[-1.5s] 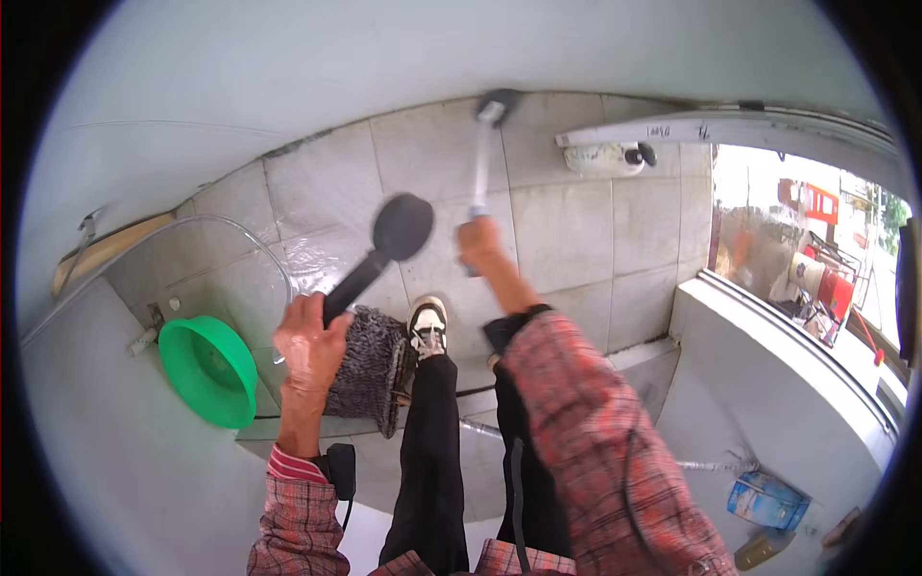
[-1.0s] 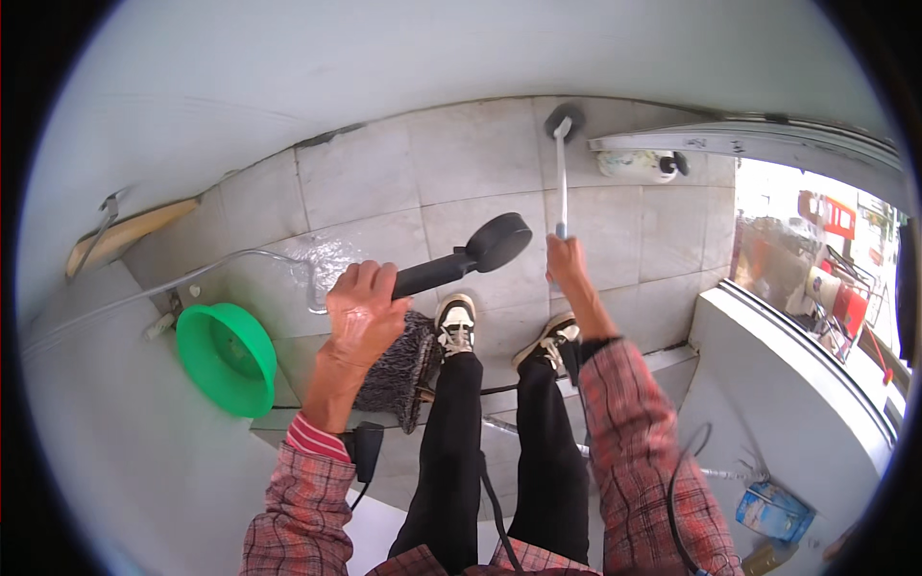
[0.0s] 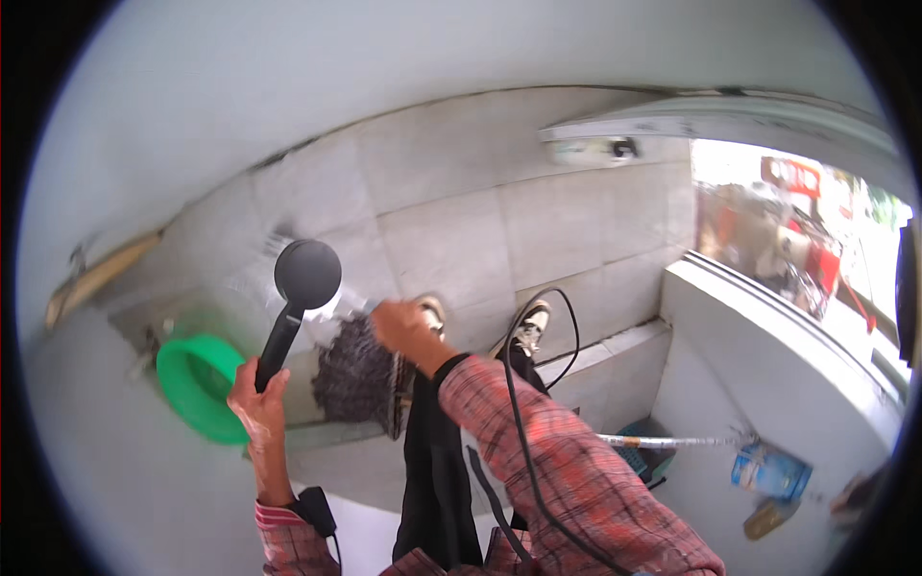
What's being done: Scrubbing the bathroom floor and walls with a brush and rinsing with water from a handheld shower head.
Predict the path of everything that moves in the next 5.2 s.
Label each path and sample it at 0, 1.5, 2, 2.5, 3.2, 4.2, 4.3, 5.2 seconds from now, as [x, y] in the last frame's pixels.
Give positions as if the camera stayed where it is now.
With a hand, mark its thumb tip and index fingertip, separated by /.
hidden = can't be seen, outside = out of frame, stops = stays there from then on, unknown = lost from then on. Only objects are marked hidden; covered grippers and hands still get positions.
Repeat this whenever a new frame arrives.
black handheld shower head: [294, 307] [607, 137] [661, 155] [651, 201] [688, 212] [692, 160] [714, 158] [730, 143]
long white-handled scrub brush: [343, 292] hidden [647, 293] [616, 364] [633, 342] [651, 200] [689, 167] [669, 143]
white patterned pump bottle: [594, 150] [620, 170] [623, 280] [582, 403] [586, 344] [680, 292] stops
door with frosted glass panels: [749, 121] [801, 167] [809, 203] [775, 244] [782, 259] [802, 212] stops
left hand: [289, 374]/[266, 359] [556, 174]/[542, 145] [622, 184]/[615, 154] [613, 225]/[608, 203] [663, 203]/[681, 185] [682, 161]/[687, 138] [703, 155]/[711, 135] [715, 132]/[729, 123]
right hand: [384, 319]/[390, 320] [638, 163]/[627, 162] [629, 312]/[628, 318] [582, 429]/[586, 422] [600, 375]/[599, 383] [659, 234]/[651, 250] [684, 226]/[674, 241] [657, 156]/[654, 169]

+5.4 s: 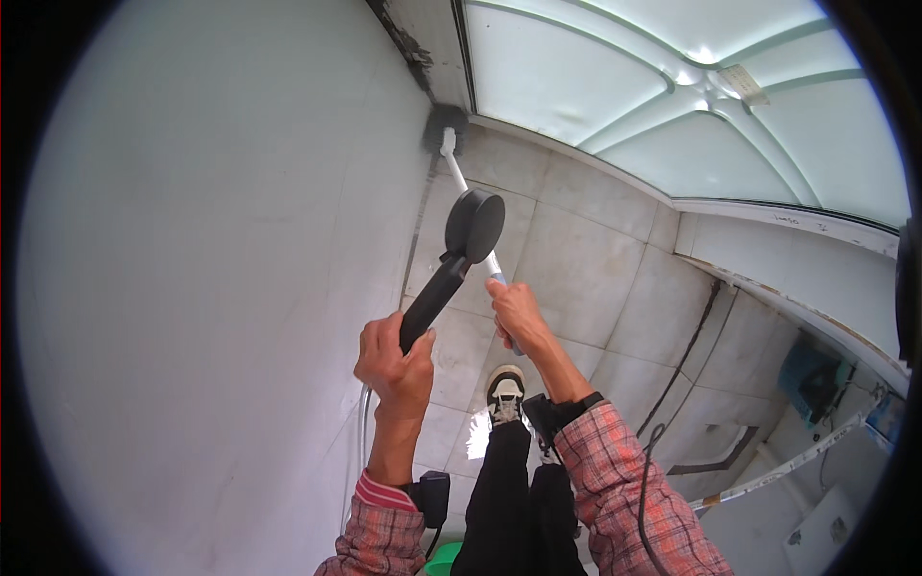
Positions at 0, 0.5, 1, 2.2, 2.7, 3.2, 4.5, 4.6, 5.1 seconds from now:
black handheld shower head: [455, 264] [435, 284] [421, 293] [411, 287] [424, 291] [425, 299] [418, 305] [419, 301] [486, 206]
long white-handled scrub brush: [465, 192] [524, 204] [535, 196] [483, 181] [471, 218] [487, 193] [514, 200] [519, 181] [540, 212]
left hand: [424, 331]/[404, 316] [418, 354]/[396, 341] [413, 360]/[392, 348] [413, 360]/[395, 352] [420, 361]/[398, 349] [415, 368]/[394, 355] [411, 370]/[390, 358] [412, 369]/[391, 356] [452, 276]/[439, 248]
right hand: [491, 278]/[496, 305] [549, 272]/[554, 296] [552, 279]/[555, 282] [486, 235]/[490, 262] [483, 278]/[490, 306] [490, 258]/[496, 283] [572, 257]/[571, 262] [576, 251]/[573, 256] [583, 256]/[585, 256]

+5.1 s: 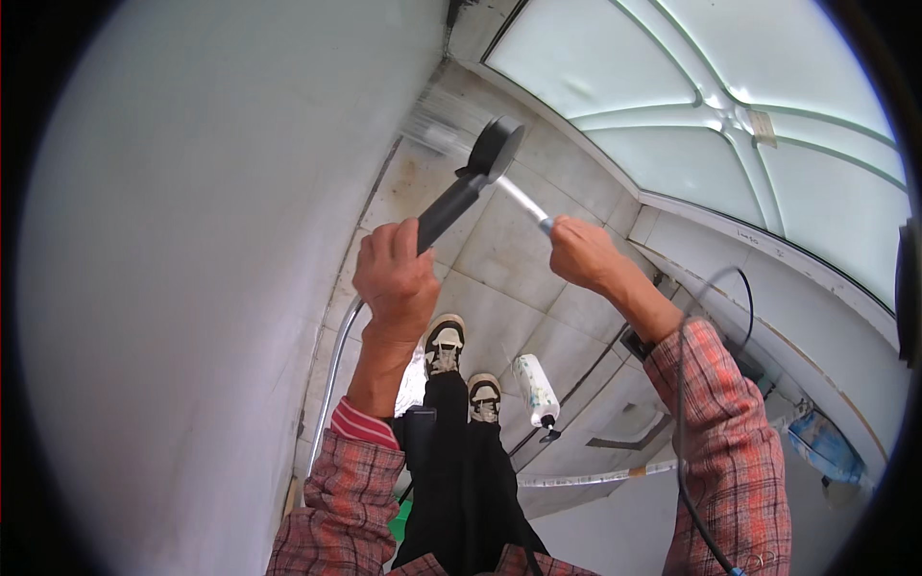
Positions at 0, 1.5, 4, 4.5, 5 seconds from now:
black handheld shower head: [471, 183] [389, 311] [352, 416] [370, 427] [364, 438]
long white-handled scrub brush: [516, 194] [434, 325] [417, 328] [560, 335] [470, 377]
left hand: [422, 252]/[415, 222] [371, 380]/[355, 364] [348, 456]/[335, 450] [366, 465]/[353, 460] [367, 474]/[356, 472]
right hand: [553, 246]/[554, 246] [494, 374]/[497, 371] [441, 387]/[444, 381] [551, 359]/[554, 360] [490, 428]/[493, 433]

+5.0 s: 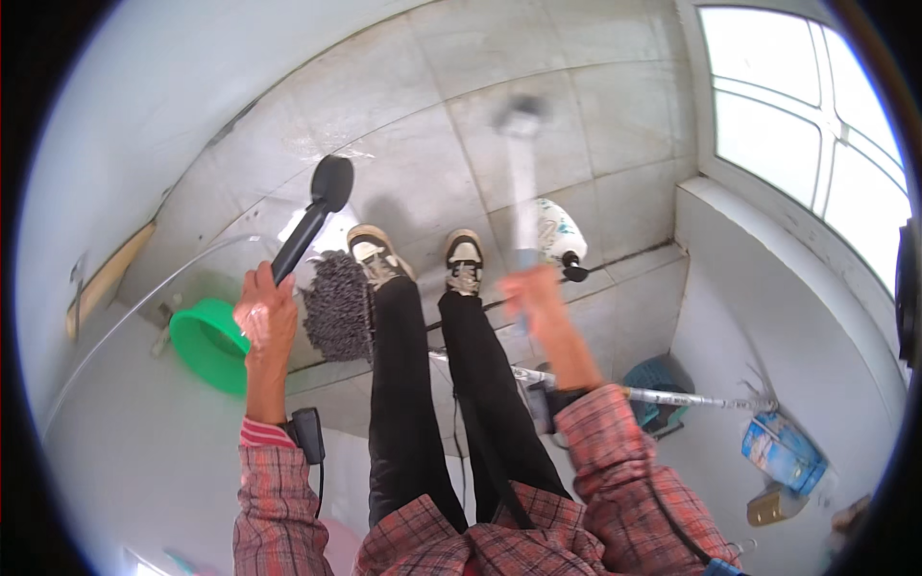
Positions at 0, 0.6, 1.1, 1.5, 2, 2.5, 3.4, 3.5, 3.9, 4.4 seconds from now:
black handheld shower head: [317, 213] [260, 244] [240, 230] [215, 297] [215, 296] [280, 266] [205, 259] [201, 268] [195, 284] [200, 292]
long white-handled scrub brush: [523, 194] [396, 172] [372, 85] [287, 202] [221, 243] [302, 179] [201, 207] [184, 238] [194, 203] [191, 218]
left hand: [286, 279]/[271, 267] [249, 301]/[235, 303] [236, 316]/[219, 313] [232, 344]/[215, 344] [239, 341]/[221, 343] [294, 307]/[279, 305] [224, 289]/[218, 290] [220, 294]/[214, 296] [216, 307]/[211, 310] [221, 312]/[216, 317]
right hand: [506, 279]/[511, 286] [415, 240]/[422, 260] [349, 221]/[353, 217] [340, 235]/[355, 232] [258, 231]/[266, 225] [329, 152]/[341, 139] [213, 188]/[224, 175] [193, 210]/[202, 197] [201, 185]/[212, 170] [199, 207]/[210, 194]

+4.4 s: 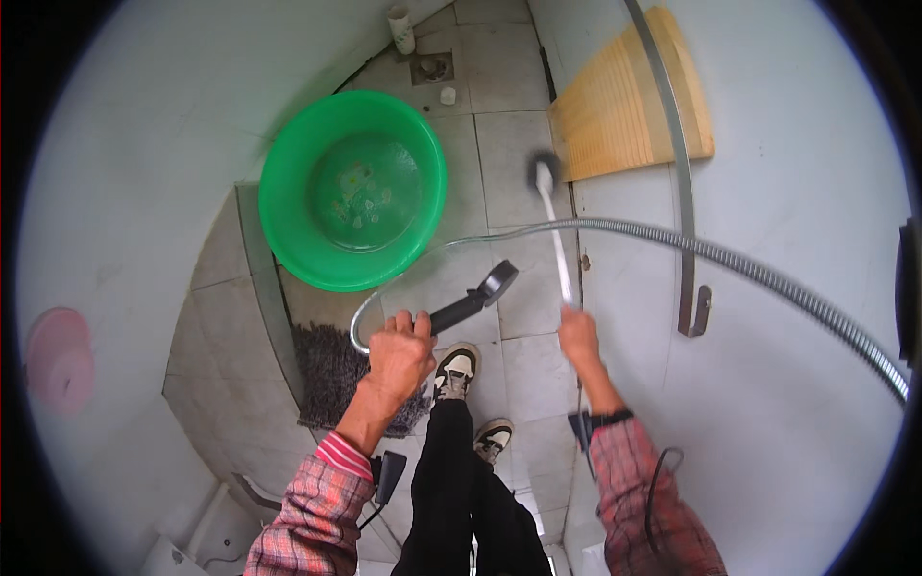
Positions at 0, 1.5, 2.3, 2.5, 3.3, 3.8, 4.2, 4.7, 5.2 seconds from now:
black handheld shower head: [474, 301] [682, 226] [711, 1] outside outside [587, 123] [530, 270] [485, 283] [334, 158]
long white-handled scrub brush: [556, 239] [560, 362] [583, 356] [585, 339] stops
left hand: [430, 344]/[424, 321] [595, 268]/[574, 246] [684, 91]/[633, 106] [689, 11]/[652, 34] outside/[602, 18] [523, 206]/[503, 208] [466, 300]/[450, 280] [424, 281]/[413, 265] [292, 226]/[294, 245]
right hand: [563, 305]/[564, 321] [557, 423]/[553, 438] [570, 422]/[572, 429] [572, 404]/[571, 412] [570, 403]/[569, 412] [570, 404]/[570, 411] [567, 407]/[567, 415] [562, 407]/[562, 415] [569, 409]/[570, 415]

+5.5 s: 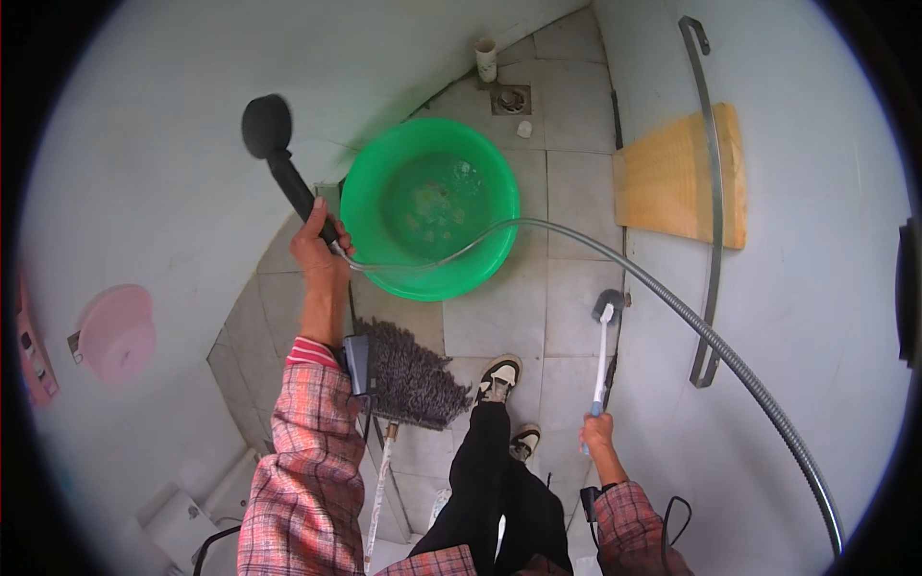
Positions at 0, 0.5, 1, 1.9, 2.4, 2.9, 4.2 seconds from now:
black handheld shower head: [284, 168] [272, 220] [310, 205] [289, 202] [307, 189] [366, 144] [621, 175]
left hand: [317, 200]/[327, 218] [313, 208]/[322, 221] [337, 200]/[349, 214] [329, 202]/[333, 215] [351, 196]/[353, 209] [405, 174]/[404, 187] [556, 201]/[546, 185]
right hand: [582, 414]/[583, 421] [593, 419]/[593, 425] [603, 429]/[602, 435] [600, 426]/[600, 433] [600, 430]/[601, 437] [596, 430]/[596, 437] [588, 431]/[588, 437]

